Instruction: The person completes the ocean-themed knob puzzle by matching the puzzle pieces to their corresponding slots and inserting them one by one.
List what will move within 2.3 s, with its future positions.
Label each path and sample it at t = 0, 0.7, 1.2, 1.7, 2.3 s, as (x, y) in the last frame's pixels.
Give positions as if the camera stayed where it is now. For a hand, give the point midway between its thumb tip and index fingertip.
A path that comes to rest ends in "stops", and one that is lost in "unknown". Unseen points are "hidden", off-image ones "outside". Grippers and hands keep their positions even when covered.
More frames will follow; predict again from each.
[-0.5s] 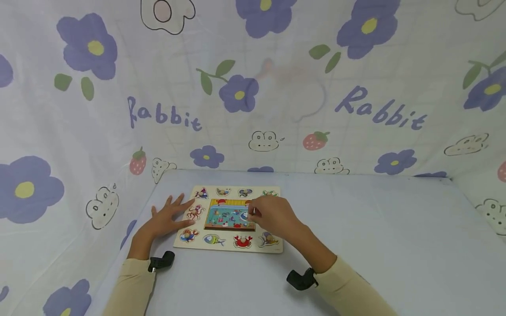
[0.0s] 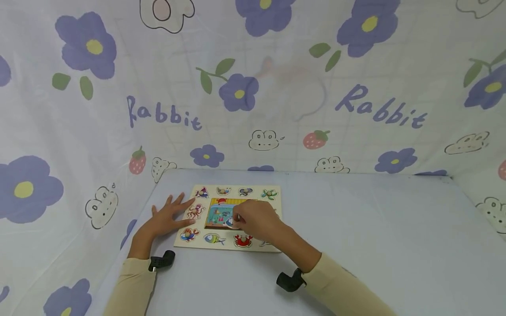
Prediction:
blue fish puzzle piece: (232, 223) (214, 235) stops
right hand: (240, 219) (224, 229) (220, 231) stops

